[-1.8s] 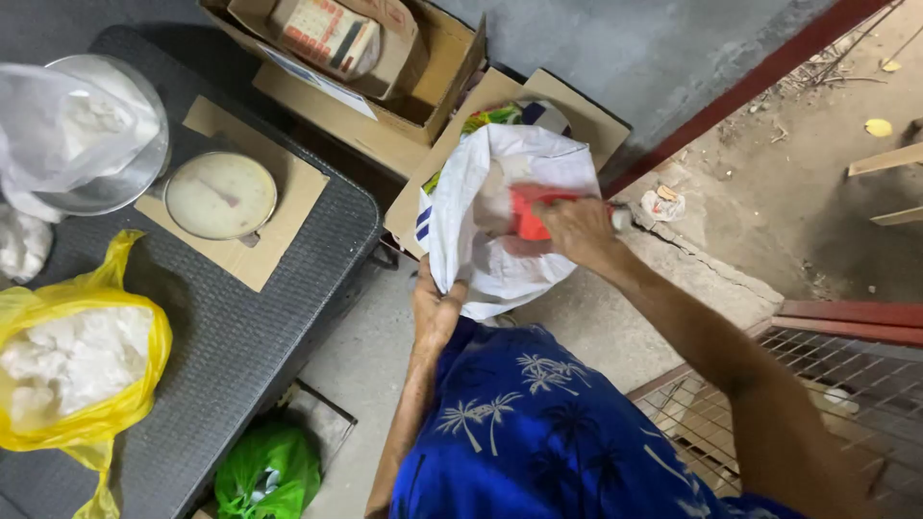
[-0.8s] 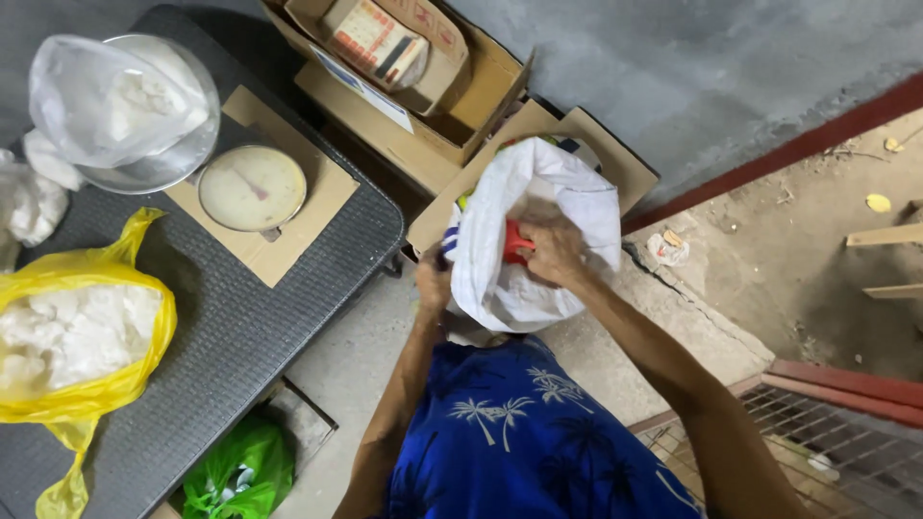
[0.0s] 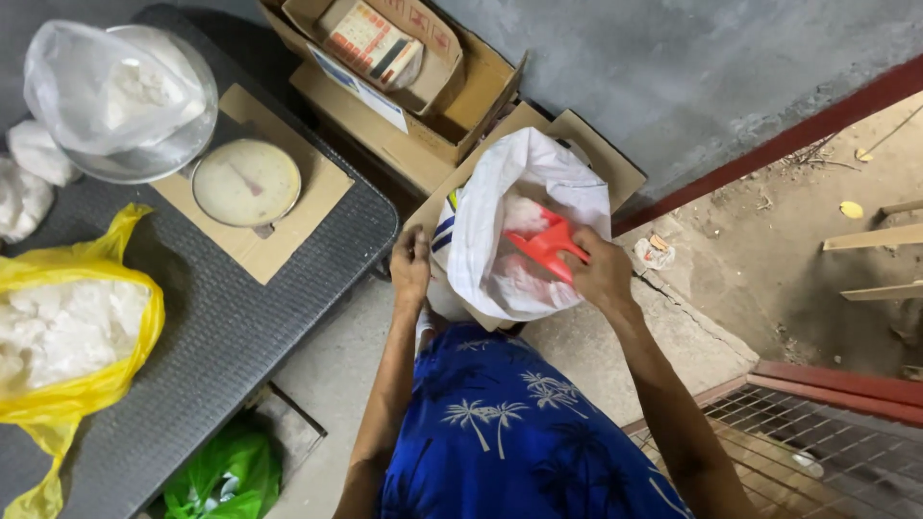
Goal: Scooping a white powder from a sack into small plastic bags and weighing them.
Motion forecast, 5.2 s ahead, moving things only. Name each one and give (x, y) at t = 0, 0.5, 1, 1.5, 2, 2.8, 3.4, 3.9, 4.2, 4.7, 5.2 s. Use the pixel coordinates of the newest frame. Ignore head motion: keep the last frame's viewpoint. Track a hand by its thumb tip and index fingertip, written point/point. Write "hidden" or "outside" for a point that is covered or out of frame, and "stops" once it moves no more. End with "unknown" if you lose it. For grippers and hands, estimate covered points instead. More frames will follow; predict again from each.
red plastic scoop: (544, 242) (553, 246) (556, 246) (527, 221) (324, 157) (93, 108) (68, 86) (124, 77) (302, 123) (516, 253) (499, 252)
white woven sack: (522, 226) (509, 232) (485, 232) (509, 254) (475, 251) (475, 251) (475, 251) (475, 251) (475, 251) (476, 243) (482, 229)
clear plastic bag of white powder: (118, 89) (118, 89) (118, 89) (118, 89) (118, 89) (106, 112) (109, 106) (88, 96) (67, 107) stops
left hand: (422, 233)/(420, 228) (446, 244)/(430, 212) (412, 245)/(384, 226) (446, 264)/(441, 254) (141, 209)/(129, 189) (63, 86)/(89, 87) (44, 77)/(62, 69) (40, 100)/outside (58, 130)/outside (435, 263)/(397, 220) (425, 281)/(395, 233)
right hand: (558, 254)/(572, 243) (572, 264)/(588, 261) (579, 269)/(593, 263) (559, 239)/(570, 234) (361, 169)/(377, 157) (117, 111)/(111, 88) (95, 87)/(85, 71) (169, 95)/(171, 71) (349, 147)/(360, 137) (537, 240)/(528, 235) (520, 244)/(489, 231)

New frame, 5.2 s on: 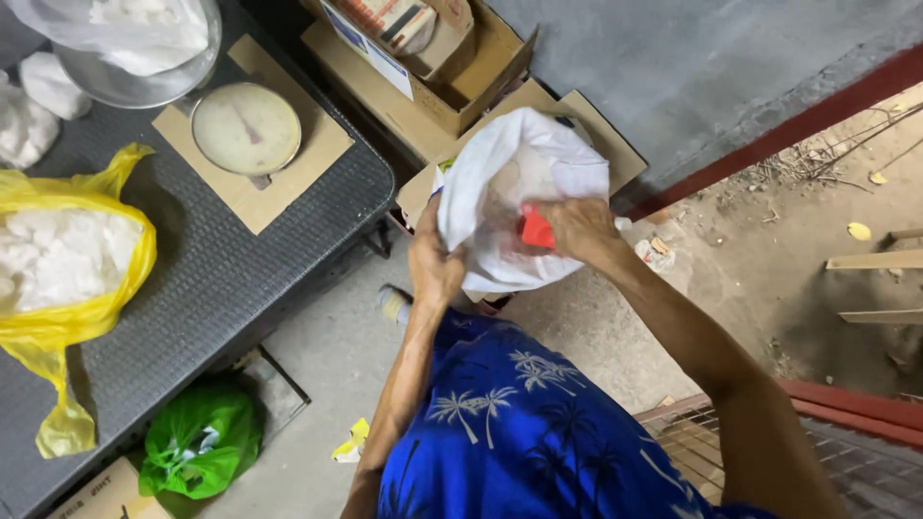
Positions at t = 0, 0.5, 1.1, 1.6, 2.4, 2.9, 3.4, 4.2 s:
red plastic scoop: (535, 226) (510, 213) (553, 206) (519, 238) (545, 198) (443, 124) (216, 27) outside
white woven sack: (521, 202) (527, 203) (535, 204) (517, 194) (534, 208) (540, 221) stops
clear plastic bag of white powder: (127, 26) (127, 26) (127, 26) (127, 26) (127, 26) (127, 26) (124, 22) (156, 25)
left hand: (462, 242)/(439, 192) (473, 234)/(448, 186) (466, 232)/(439, 196) (458, 222)/(435, 192) (462, 242)/(439, 212) (369, 207)/(356, 189) (95, 53)/(67, 43) (108, 8)/(130, 4)
right hand: (557, 221)/(527, 205) (516, 217)/(519, 196) (575, 218)/(587, 203) (548, 256)/(558, 247) (583, 223)/(593, 218) (487, 132)/(501, 114) (251, 31)/outside (164, 4)/outside

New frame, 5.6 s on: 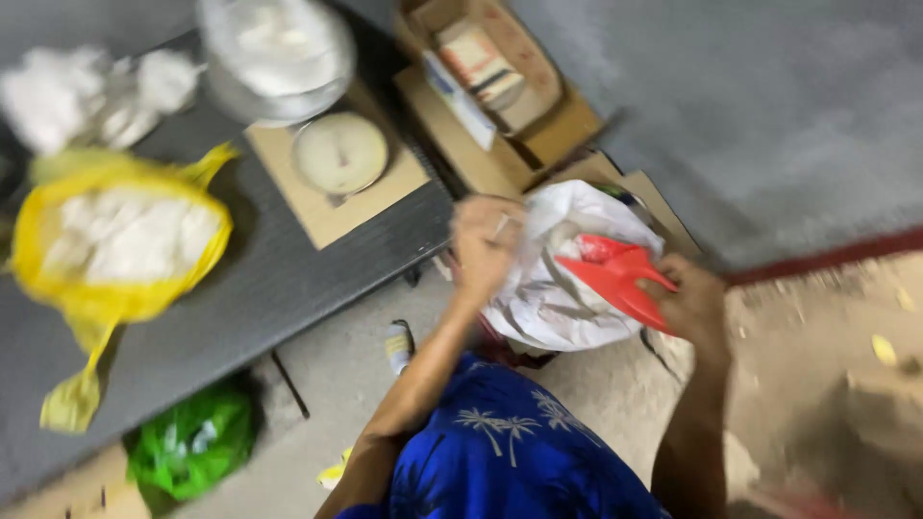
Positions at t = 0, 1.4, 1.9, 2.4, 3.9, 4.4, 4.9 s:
clear plastic bag of white powder: (274, 43) (274, 43) (264, 55) (239, 28) (192, 11) (208, 17) outside
left hand: (514, 221)/(515, 215) (285, 159)/(279, 139) (222, 62)/(211, 62) outside outside outside outside
right hand: (640, 280)/(653, 270) (343, 29)/(348, 1) (266, 30)/outside outside outside outside (241, 89)/(237, 15)

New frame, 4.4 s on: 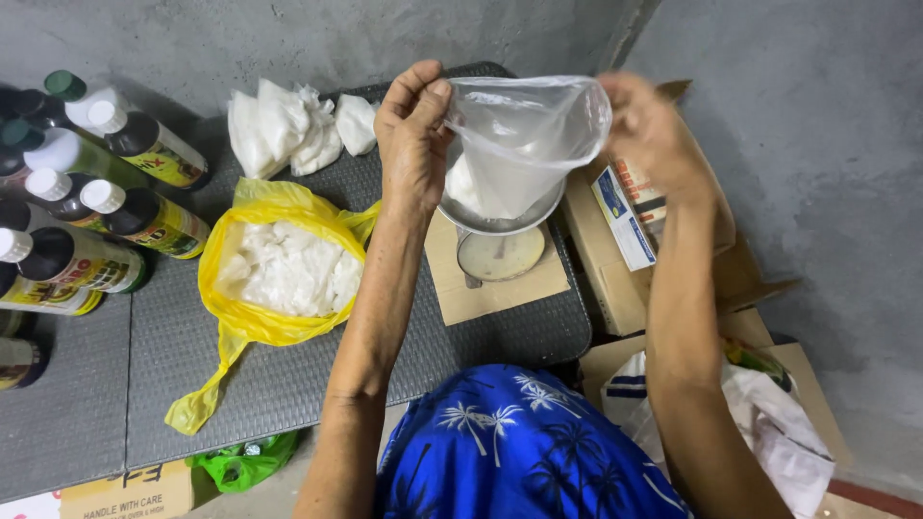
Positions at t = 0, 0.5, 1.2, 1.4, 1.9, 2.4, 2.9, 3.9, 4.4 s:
clear plastic bag of white powder: (516, 148) (523, 112) (502, 128) (504, 130) (488, 139) (499, 157) (521, 171) (489, 177) (571, 154)
left hand: (441, 85)/(435, 68) (475, 37)/(466, 16) (498, 210)/(468, 130) (505, 185)/(470, 154) (520, 188)/(497, 133) (504, 170)/(507, 166) (512, 177)/(521, 154) (502, 154)/(497, 144) (551, 130)/(557, 122)
right hand: (592, 141)/(590, 86) (478, 183)/(500, 117) (485, 117)/(478, 125) (497, 104)/(492, 95) (472, 107)/(464, 111) (476, 89)/(484, 75) (510, 133)/(512, 79) (591, 133)/(577, 142) (504, 192)/(499, 206)

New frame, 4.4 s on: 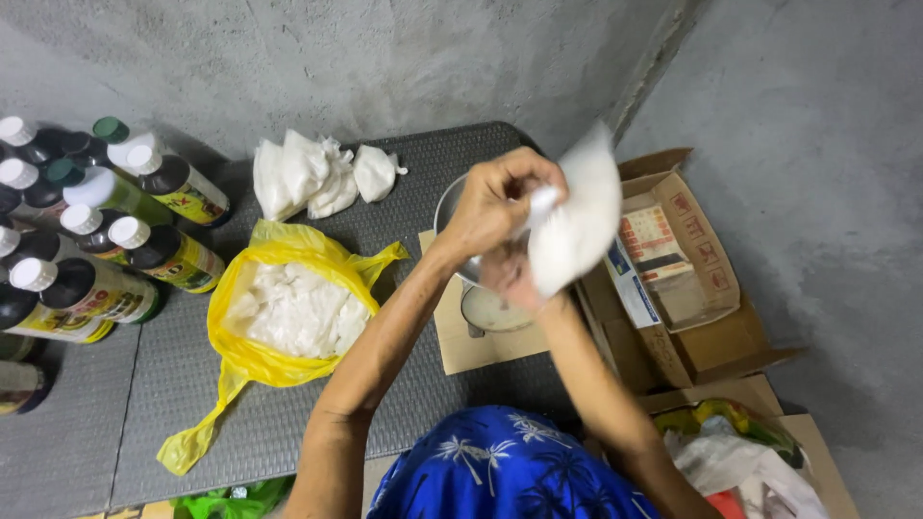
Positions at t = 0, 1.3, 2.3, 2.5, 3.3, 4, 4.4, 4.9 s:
clear plastic bag of white powder: (573, 219) (508, 229) (501, 217) (501, 218) (487, 225) (490, 220) (511, 223) (490, 220)
left hand: (554, 199)/(560, 192) (484, 213)/(492, 212) (488, 219)/(492, 217) (494, 225)/(497, 221) (491, 223)/(496, 220) (507, 236)/(495, 224) (507, 225)/(494, 223) (486, 230)/(477, 213)
right hand: (508, 248)/(503, 261) (519, 216)/(530, 198) (496, 233)/(497, 221) (501, 229)/(502, 222) (504, 225)/(503, 215) (507, 219)/(509, 216) (520, 207)/(520, 208) (495, 227)/(493, 217)

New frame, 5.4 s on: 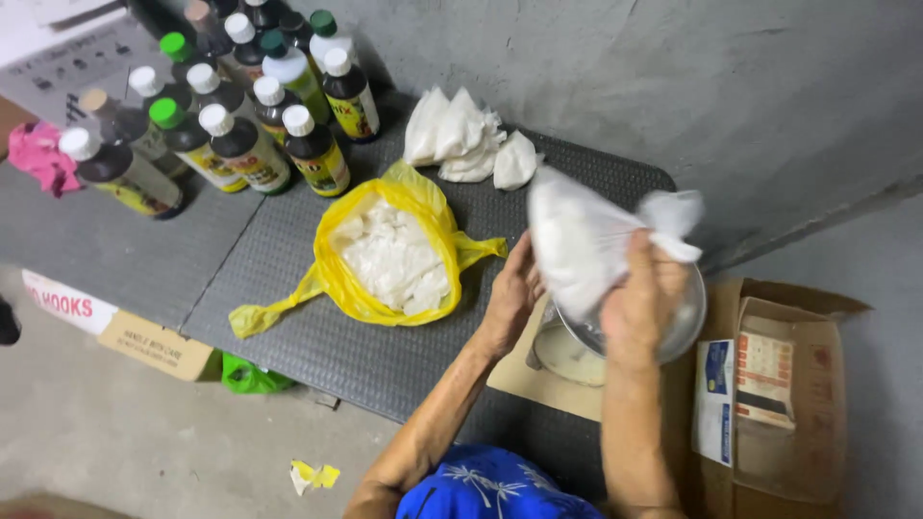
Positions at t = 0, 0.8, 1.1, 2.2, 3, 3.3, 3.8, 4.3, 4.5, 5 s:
clear plastic bag of white powder: (591, 245) (490, 243) (526, 162) (518, 166) stops
small white powder packet: hidden hidden hidden hidden hidden hidden hidden (426, 284) (417, 278) (418, 266)
left hand: (521, 278)/(535, 233) (488, 239)/(484, 230) (525, 175)/(516, 158) (423, 314)/(435, 308) (370, 273)/(370, 272) (391, 286)/(393, 254) (399, 304)/(405, 274) (404, 277)/(406, 263) (402, 308)/(412, 289) (403, 275)/(410, 262)
right hand: (640, 238)/(639, 226) (502, 264)/(511, 254) (534, 181)/(545, 176) (480, 286)/(480, 272) (407, 332)/(404, 320) (401, 280)/(400, 266) (413, 260)/(418, 244) (451, 312)/(455, 300) (407, 287)/(420, 265) (442, 259)/(439, 258)

